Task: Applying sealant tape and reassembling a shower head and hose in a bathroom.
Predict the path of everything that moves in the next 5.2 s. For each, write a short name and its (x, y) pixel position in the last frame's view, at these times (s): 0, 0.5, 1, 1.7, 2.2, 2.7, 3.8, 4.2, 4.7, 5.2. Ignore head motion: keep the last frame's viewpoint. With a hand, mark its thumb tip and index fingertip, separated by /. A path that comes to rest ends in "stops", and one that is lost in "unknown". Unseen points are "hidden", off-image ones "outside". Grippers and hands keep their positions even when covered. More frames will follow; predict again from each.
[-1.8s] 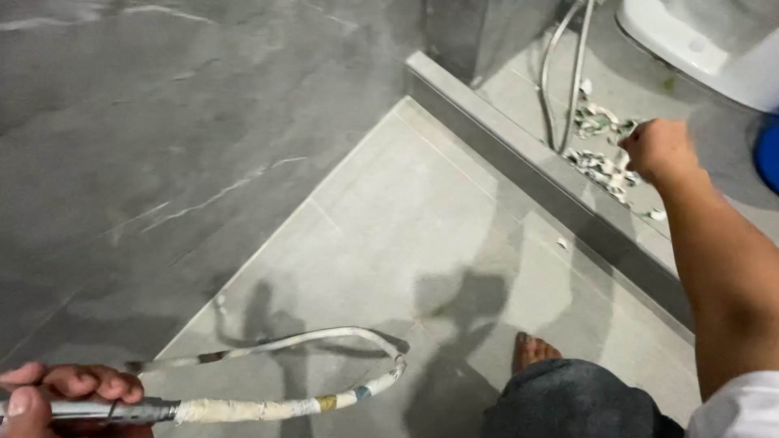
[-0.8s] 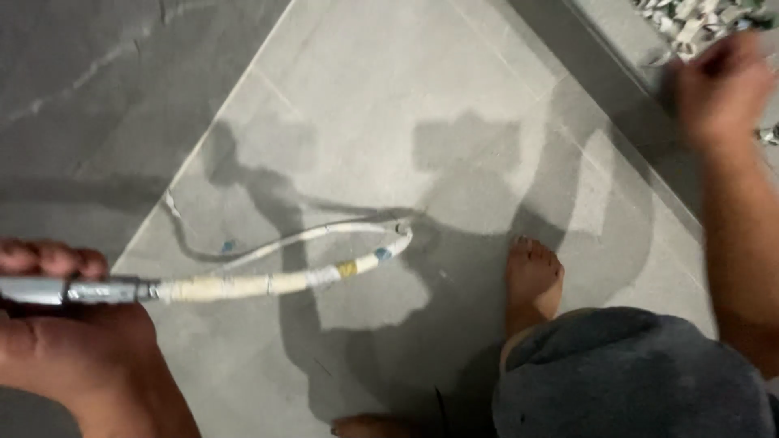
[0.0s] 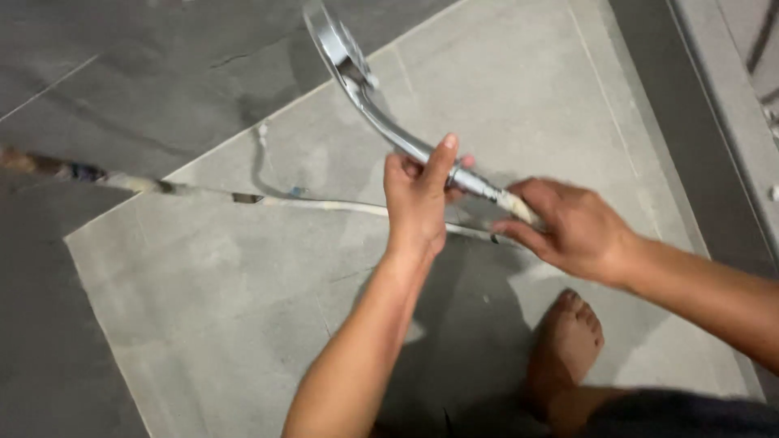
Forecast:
chrome shower head with wrapped hose: (408, 144) (397, 173) (402, 171) (408, 149) (388, 151) (402, 186) (380, 181) (371, 177) (370, 182) (371, 175)
left hand: (448, 141)/(431, 155) (423, 158)/(424, 185) (467, 200)/(448, 194) (459, 189)/(438, 170) (439, 176)/(420, 165) (397, 171)/(393, 170) (434, 182)/(440, 193) (436, 182)/(443, 194) (429, 183)/(434, 197) (425, 179)/(429, 196)
right hand: (495, 241)/(502, 199) (469, 232)/(481, 236) (470, 224)/(449, 199) (495, 201)/(441, 144) (468, 200)/(431, 147) (478, 213)/(434, 179) (456, 216)/(452, 207) (454, 224)/(451, 211) (450, 210)/(456, 202) (442, 211)/(448, 205)

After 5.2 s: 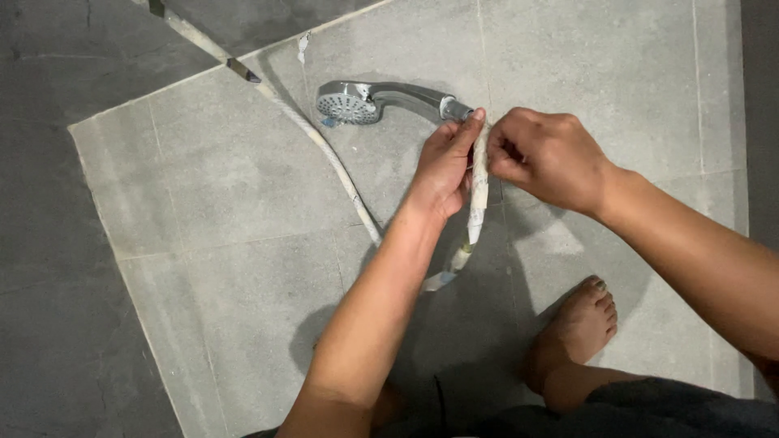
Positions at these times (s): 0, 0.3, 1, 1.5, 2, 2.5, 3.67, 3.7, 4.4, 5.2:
chrome shower head with wrapped hose: (417, 97) (422, 98) (459, 75) (462, 61) (443, 71) (451, 66) (451, 60) (451, 57) (449, 74) (448, 85)
left hand: (478, 112)/(478, 133) (481, 109)/(483, 132) (486, 101)/(522, 100) (496, 95)/(527, 106) (496, 95)/(515, 88) (502, 90)/(514, 93) (487, 101)/(508, 86) (486, 102)/(506, 85) (526, 133)/(540, 118) (516, 128)/(521, 140)
right hand: (495, 152)/(502, 146) (498, 151)/(505, 147) (512, 156)/(512, 129) (509, 146)/(526, 129) (519, 132)/(524, 103) (524, 108)/(539, 107) (520, 92)/(502, 113) (520, 92)/(500, 113) (557, 106)/(531, 135) (554, 105)/(557, 149)

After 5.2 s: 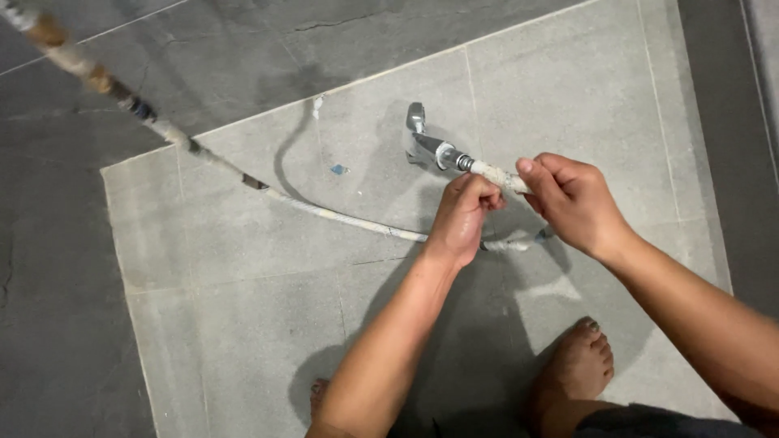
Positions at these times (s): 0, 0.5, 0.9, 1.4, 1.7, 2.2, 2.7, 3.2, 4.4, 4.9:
chrome shower head with wrapped hose: (433, 147) (420, 148) (470, 168) (466, 159) (427, 169) (477, 94) (386, 102) (376, 121) (416, 104) (410, 118)
left hand: (493, 185)/(497, 195) (499, 165)/(505, 168) (513, 205)/(515, 203) (481, 169)/(494, 186) (449, 185)/(452, 197) (507, 177)/(516, 158) (431, 95)/(429, 104) (398, 109)/(414, 126) (444, 115)/(440, 142) (430, 119)/(433, 143)
right hand: (522, 167)/(527, 203) (565, 168)/(569, 154) (549, 203)/(544, 188) (629, 176)/(612, 177) outside (536, 222)/(532, 215) (492, 241)/(497, 226) (524, 214)/(511, 219) (500, 237)/(494, 240) (503, 238)/(497, 236)

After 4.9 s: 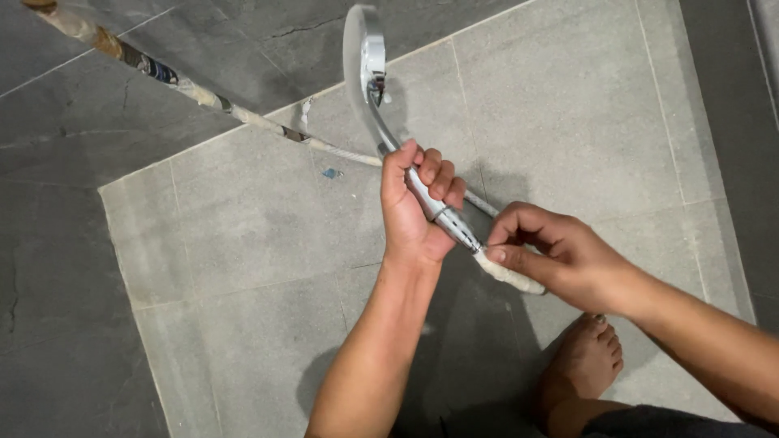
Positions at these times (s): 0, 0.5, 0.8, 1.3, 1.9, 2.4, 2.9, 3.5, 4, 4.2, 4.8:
chrome shower head with wrapped hose: (389, 140) (429, 179) (465, 184) (462, 171) (453, 176) (458, 170) (457, 159) (472, 151) (506, 137) (501, 133) (516, 149)
left hand: (410, 141)/(415, 164) (410, 147)/(420, 163) (434, 162)/(465, 197) (521, 227)/(510, 208) (492, 236)/(477, 233) (499, 224)/(488, 218) (492, 228)/(490, 226) (487, 224)/(489, 210) unknown
right hand: (495, 257)/(489, 254) (505, 260)/(508, 233) (524, 238)/(527, 210) (529, 227)/(524, 201) (517, 255)/(506, 231) (512, 242)/(516, 226) (515, 237)/(522, 223) (521, 240)/(509, 224) (522, 175)/(504, 188) (542, 167)/(522, 198) (540, 179)/(532, 199)

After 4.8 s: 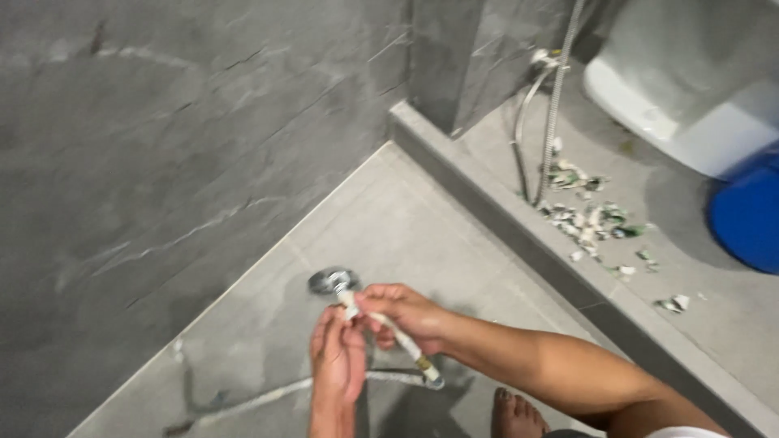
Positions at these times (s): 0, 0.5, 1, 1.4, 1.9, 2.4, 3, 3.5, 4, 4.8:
chrome shower head with wrapped hose: (338, 285) (337, 284) (345, 294) (329, 311) (335, 322) (314, 313) (316, 311) (313, 304) (317, 282) (327, 286)
left hand: (338, 312)/(346, 313) (347, 304)/(361, 309) (349, 334)/(360, 313) (355, 325)/(360, 331) (372, 336)/(374, 344) (338, 316)/(355, 319) (341, 317)/(357, 324) (338, 319)/(358, 320) (357, 325)/(379, 342) (363, 347)/(379, 366)
right hand: (359, 297)/(362, 313) (359, 307)/(373, 314) (375, 322)/(368, 351) (372, 344)/(370, 355) (368, 333)/(376, 328) (511, 243)/(515, 243) (364, 360)/(362, 350) (355, 339)/(357, 340) (355, 302)/(362, 306) (355, 298)/(374, 300)

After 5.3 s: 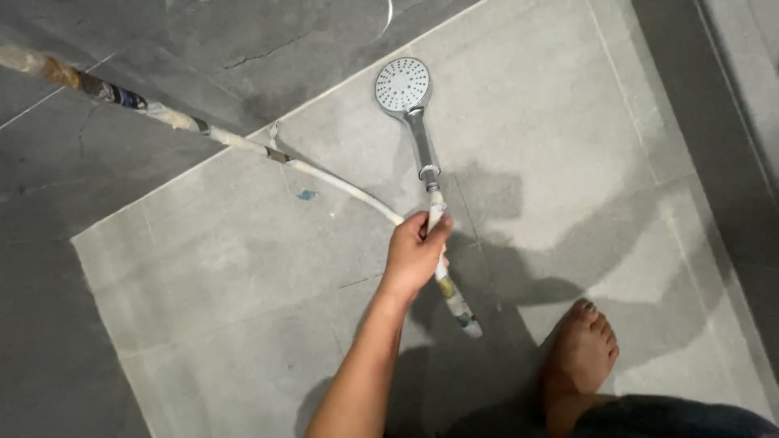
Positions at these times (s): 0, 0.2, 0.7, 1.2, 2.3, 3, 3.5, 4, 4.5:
chrome shower head with wrapped hose: (421, 144) (421, 135) (455, 123) (453, 130) (451, 151) (452, 145) (429, 183) (376, 133) (359, 138)
left hand: (454, 218)/(453, 222) (447, 215)/(447, 226) (450, 195)/(470, 201) (468, 202)/(458, 185) (448, 182)/(469, 195) (458, 183)/(477, 190) (420, 150)/(439, 156) (379, 125)/(392, 97) (364, 125)/(369, 97)

